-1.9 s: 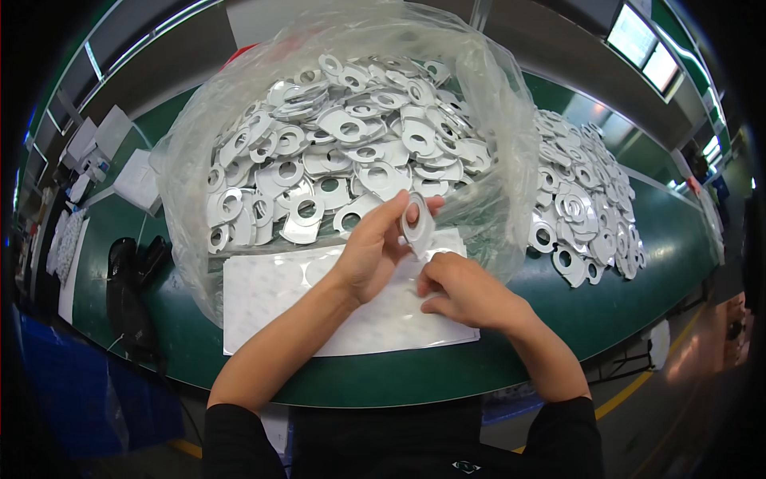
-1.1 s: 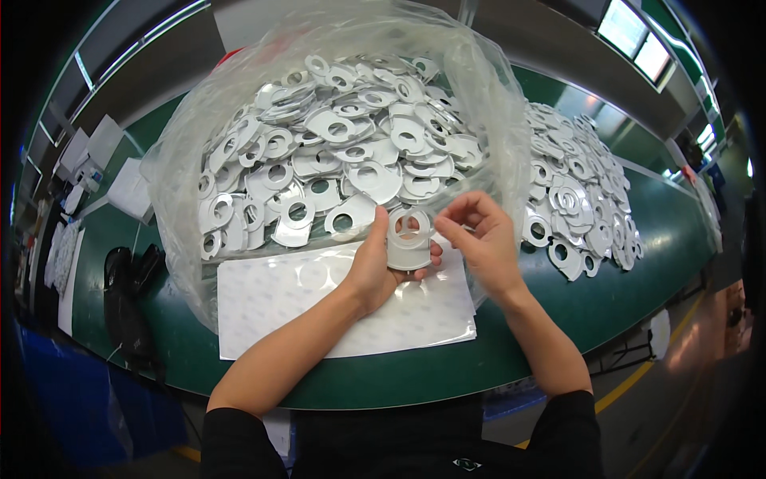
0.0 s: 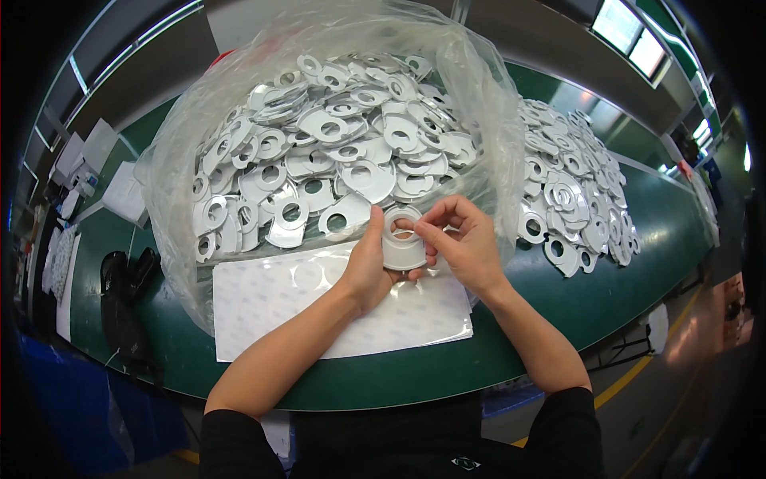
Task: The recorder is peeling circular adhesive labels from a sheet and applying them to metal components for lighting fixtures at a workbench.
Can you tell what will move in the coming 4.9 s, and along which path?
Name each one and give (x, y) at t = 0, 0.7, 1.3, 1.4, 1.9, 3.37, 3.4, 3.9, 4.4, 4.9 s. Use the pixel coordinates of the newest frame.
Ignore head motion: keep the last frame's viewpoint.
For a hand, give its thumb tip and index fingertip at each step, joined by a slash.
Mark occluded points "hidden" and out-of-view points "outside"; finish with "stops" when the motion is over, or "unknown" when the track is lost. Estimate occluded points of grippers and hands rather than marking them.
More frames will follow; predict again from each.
silver metal plate with round hole: (403, 241) (400, 239) (409, 245) (410, 248) (415, 255) hidden hidden hidden hidden hidden
silver metal plate with round hole: (341, 218) (341, 218) (341, 218) (341, 218) (341, 218) (342, 217) (342, 217) (336, 206) (380, 203) (382, 220)
translucent adhesive ring label: (403, 224) (400, 225) (409, 233) (410, 236) (419, 242) hidden hidden hidden hidden hidden
left hand: (371, 204)/(423, 228) (366, 205)/(411, 223) (374, 209)/(429, 235) (375, 211)/(431, 241) (383, 212)/(431, 254) (314, 228)/(323, 226) (313, 225)/(320, 225) (327, 221)/(319, 212) (352, 194)/(367, 214) (345, 195)/(376, 219)
right hand: (421, 226)/(427, 223) (430, 238)/(419, 219) (431, 226)/(429, 230) (430, 226)/(432, 234) (412, 242)/(452, 245) (415, 276)/(420, 257) (415, 276)/(420, 257) (414, 276)/(417, 256) (418, 278)/(421, 253) (430, 285)/(437, 274)

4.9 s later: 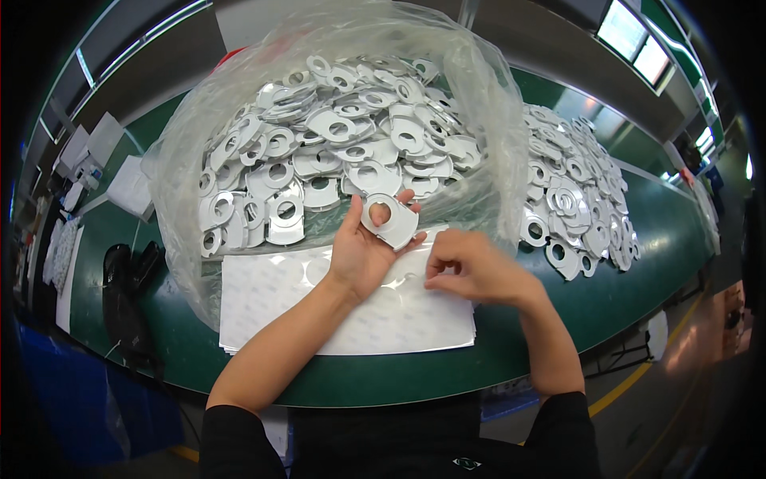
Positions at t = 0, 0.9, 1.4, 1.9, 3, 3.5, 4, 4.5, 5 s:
silver metal plate with round hole: (389, 220) (411, 233) (411, 235) (411, 237) (410, 237) (410, 237) (409, 237) (422, 247) (420, 248)
translucent adhesive ring label: (410, 285) (414, 220) (413, 221) (417, 220) (411, 224) (411, 224) (411, 224) (424, 236) (422, 236)
left hand: (354, 195)/(383, 219) (381, 200)/(430, 222) (387, 203)/(432, 222) (385, 201)/(426, 220) (377, 199)/(430, 223) (378, 199)/(431, 226) (377, 199)/(428, 223) (394, 210)/(432, 229) (388, 200)/(434, 226)
right hand: (434, 285)/(441, 275) (432, 220)/(429, 223) (433, 219)/(431, 225) (442, 211)/(436, 216) (431, 224)/(430, 228) (428, 225)/(428, 229) (437, 221)/(437, 207) (436, 225)/(442, 230) (428, 246)/(451, 237)

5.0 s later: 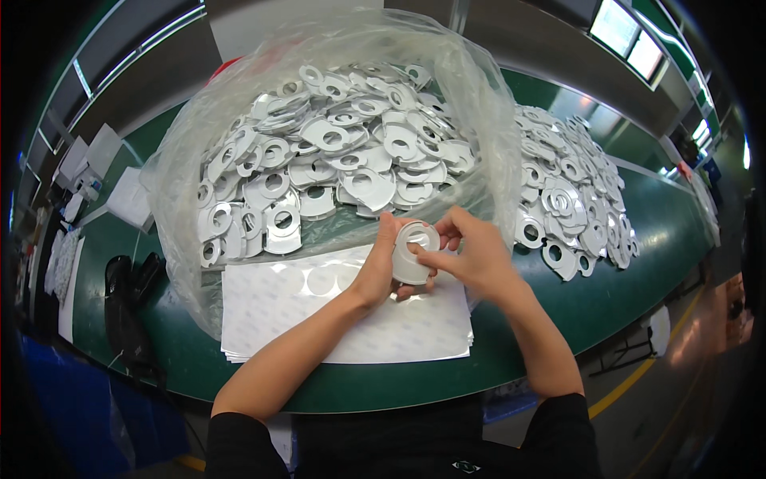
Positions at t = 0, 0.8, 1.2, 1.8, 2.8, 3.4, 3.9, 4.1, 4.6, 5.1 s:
silver metal plate with round hole: (268, 187) (264, 184) (281, 175) (405, 242) (407, 249) (406, 250) (406, 250) (406, 250) (404, 250) (417, 257)
translucent adhesive ring label: hidden hidden hidden (422, 343) (419, 226) (409, 234) (408, 235) (407, 235) (406, 238) (420, 247)
left hand: (382, 208)/(428, 232) (287, 191)/(274, 182) (308, 170)/(294, 184) (379, 215)/(405, 246) (399, 223)/(424, 239) (378, 217)/(423, 238) (377, 217)/(424, 237) (376, 217)/(424, 237) (373, 218)/(419, 238) (383, 221)/(436, 249)
right hand: (423, 251)/(445, 242) (481, 204)/(477, 193) (425, 346)/(422, 326) (437, 348)/(442, 336) (443, 222)/(438, 224) (427, 238)/(426, 243) (426, 238)/(427, 244) (425, 239)/(427, 244) (427, 238)/(432, 220) (432, 235)/(438, 241)

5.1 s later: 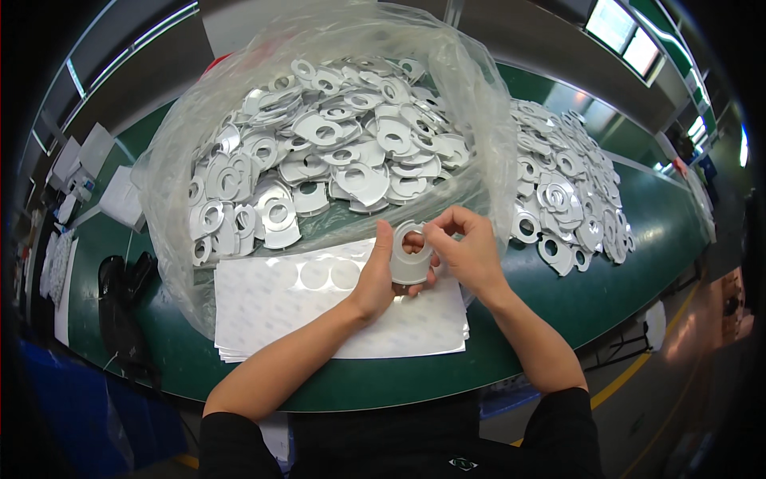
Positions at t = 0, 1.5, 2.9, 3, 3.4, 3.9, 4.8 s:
silver metal plate with round hole: (226, 180) (220, 184) (394, 241) stops
translucent adhesive ring label: hidden hidden (411, 246) (419, 219) (395, 229) stops
left hand: (375, 217)/(430, 244) (227, 182)/(222, 163) (367, 211)/(407, 226) (370, 211)/(405, 232) (365, 208)/(416, 231) stops
right hand: (425, 230)/(431, 236) (456, 203)/(453, 194) (436, 246)/(446, 230) (439, 223)/(450, 211) (415, 231)/(424, 225) (415, 231)/(423, 228) (413, 235)/(420, 232)

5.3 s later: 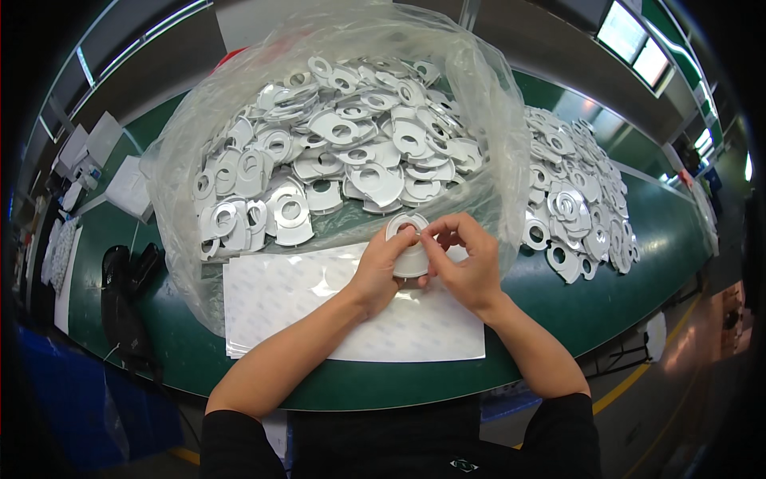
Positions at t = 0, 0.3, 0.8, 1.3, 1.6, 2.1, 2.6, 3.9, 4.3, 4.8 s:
silver metal plate with round hole: (408, 245) (407, 245) (416, 249) (420, 256) (423, 258) (417, 256) (415, 254) hidden hidden hidden
silver metal plate with round hole: (251, 172) (251, 172) (251, 172) (251, 172) (251, 172) (251, 172) (251, 172) (248, 169) (273, 149) (406, 237)
translucent adhesive ring label: (407, 231) (405, 230) (415, 235) (423, 246) (426, 245) (420, 245) (417, 242) hidden hidden hidden
left hand: (405, 222)/(424, 231) (407, 228)/(417, 227) (417, 231)/(427, 221) (387, 219)/(433, 224) (388, 217)/(432, 225) (384, 208)/(429, 224) (381, 209)/(428, 223) (267, 180)/(245, 167) (297, 166)/(281, 151) (377, 207)/(416, 228)
right hand: (428, 241)/(434, 235) (436, 243)/(431, 226) (437, 233)/(431, 229) (428, 231)/(443, 244) (418, 252)/(451, 246) (440, 237)/(448, 238) (439, 237)/(439, 238) (507, 196)/(504, 187) (415, 346)/(410, 326) (419, 345)/(423, 333)

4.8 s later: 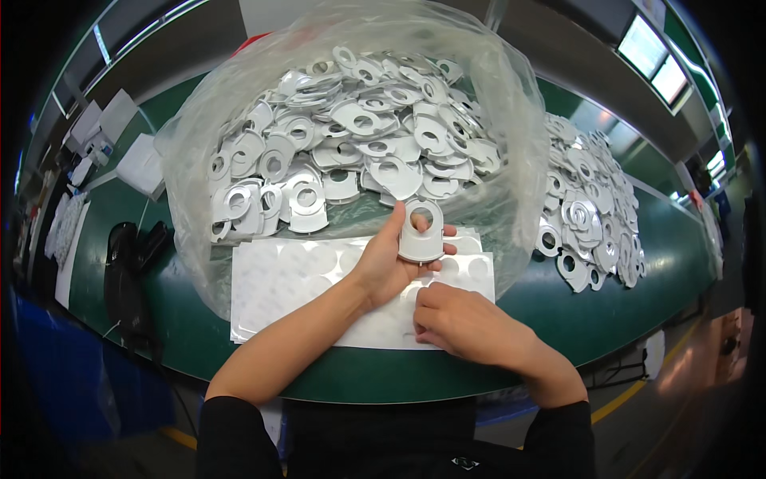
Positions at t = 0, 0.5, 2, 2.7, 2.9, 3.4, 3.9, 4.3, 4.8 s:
silver metal plate with round hole: (421, 232) (427, 238) (424, 241) (424, 241) (424, 241) (431, 245) (440, 255) (435, 249) (430, 254)
translucent adhesive ring label: (410, 333) (433, 224) (424, 226) (424, 228) (424, 228) (431, 234) (441, 242) stops
left hand: (393, 201)/(431, 224) (395, 202)/(443, 227) (388, 203)/(441, 236) (388, 203)/(438, 237) (385, 203)/(434, 237) (395, 208)/(440, 242) (415, 219)/(455, 257) (401, 207)/(443, 246) (413, 205)/(445, 250)
right hand: (425, 342)/(430, 329) (462, 227)/(459, 229) (444, 235)/(444, 240) (440, 238)/(443, 239) (441, 237)/(451, 226) (452, 229)/(447, 229) (439, 233)/(460, 246) (443, 249)/(459, 240) (455, 229)/(464, 240)

